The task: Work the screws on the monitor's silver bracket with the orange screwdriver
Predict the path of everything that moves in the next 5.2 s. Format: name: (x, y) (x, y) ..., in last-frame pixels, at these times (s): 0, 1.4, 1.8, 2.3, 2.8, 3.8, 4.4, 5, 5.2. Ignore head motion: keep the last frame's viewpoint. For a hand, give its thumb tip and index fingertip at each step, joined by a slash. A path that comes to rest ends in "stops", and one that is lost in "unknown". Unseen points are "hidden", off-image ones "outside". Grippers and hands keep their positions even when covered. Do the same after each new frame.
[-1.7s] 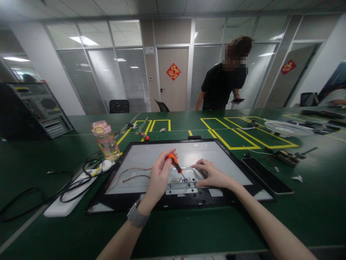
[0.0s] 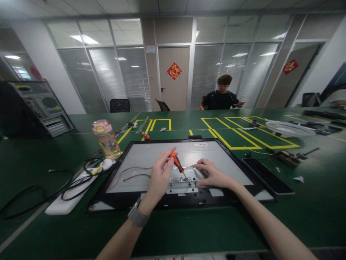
left hand: (173, 157)/(177, 149) (172, 158)/(176, 150) (171, 157)/(175, 151) (172, 158)/(176, 152) (173, 158)/(175, 153) (178, 161)/(179, 155) (178, 161)/(178, 153) (181, 165)/(183, 156) (178, 164)/(181, 152)

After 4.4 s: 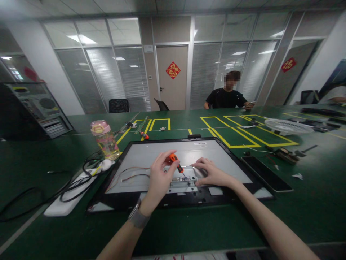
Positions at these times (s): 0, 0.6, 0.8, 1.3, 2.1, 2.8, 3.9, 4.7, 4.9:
orange and black screwdriver: (178, 167) (182, 169) (181, 167) (179, 166) (178, 167) (173, 166) (168, 163) stops
left hand: (177, 161)/(177, 153) (180, 165)/(182, 155) (178, 164)/(180, 151) (173, 159)/(176, 151) (175, 159)/(176, 154) (168, 154)/(167, 151) (161, 151)/(161, 148) stops
right hand: (196, 186)/(190, 167) (195, 186)/(190, 167) (196, 186)/(190, 167) (196, 185)/(190, 167) (196, 186)/(190, 167) (196, 186)/(189, 165) (193, 185)/(190, 189) (192, 180)/(189, 183) (192, 179)/(188, 181)

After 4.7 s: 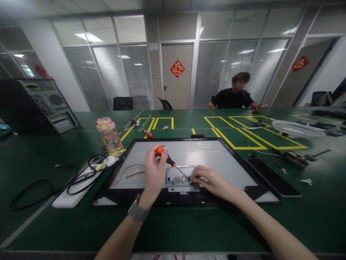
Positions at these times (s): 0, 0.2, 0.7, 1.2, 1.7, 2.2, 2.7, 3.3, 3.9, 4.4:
orange and black screwdriver: (171, 162) (171, 162) (172, 163) (172, 163) (172, 163) (173, 163) (179, 165) (179, 167) (182, 168) (175, 162)
left hand: (165, 150)/(165, 148) (165, 150)/(165, 147) (165, 150)/(165, 147) (165, 151)/(165, 148) (166, 150)/(165, 148) (167, 151)/(167, 148) (174, 155)/(174, 151) (176, 156)/(176, 153) (180, 159)/(181, 155) (168, 152)/(169, 148)
right hand: (195, 179)/(191, 182) (194, 179)/(191, 181) (193, 183)/(191, 188) (193, 182)/(192, 185) (194, 183)/(194, 188) (194, 183)/(193, 188) (199, 183)/(192, 167) (200, 183)/(191, 167) (199, 184)/(191, 167) (195, 183)/(193, 188)

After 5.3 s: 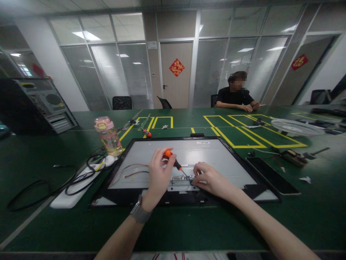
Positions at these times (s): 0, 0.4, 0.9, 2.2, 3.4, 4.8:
orange and black screwdriver: (177, 165) (179, 165) (181, 167) (190, 164) (185, 165) (184, 167)
left hand: (173, 154)/(174, 150) (175, 156)/(176, 152) (178, 158)/(178, 153) (189, 156)/(198, 147) (181, 157)/(184, 147) (185, 159)/(180, 153)
right hand: (193, 182)/(193, 187) (194, 182)/(194, 183) (194, 183)/(195, 184) (197, 185)/(191, 165) (197, 185)/(192, 167) (198, 185)/(194, 167)

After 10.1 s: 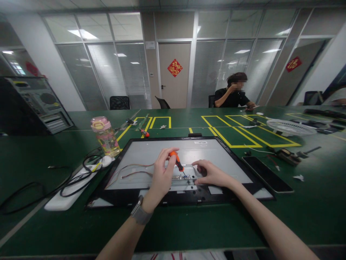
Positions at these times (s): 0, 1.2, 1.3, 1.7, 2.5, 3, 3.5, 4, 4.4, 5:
left hand: (174, 155)/(179, 151) (172, 156)/(179, 148) (173, 156)/(179, 148) (177, 158)/(180, 148) (176, 157)/(180, 147) (177, 157)/(180, 147) (177, 158)/(180, 150) (179, 159)/(180, 152) (178, 159)/(181, 151) (181, 160)/(177, 154)

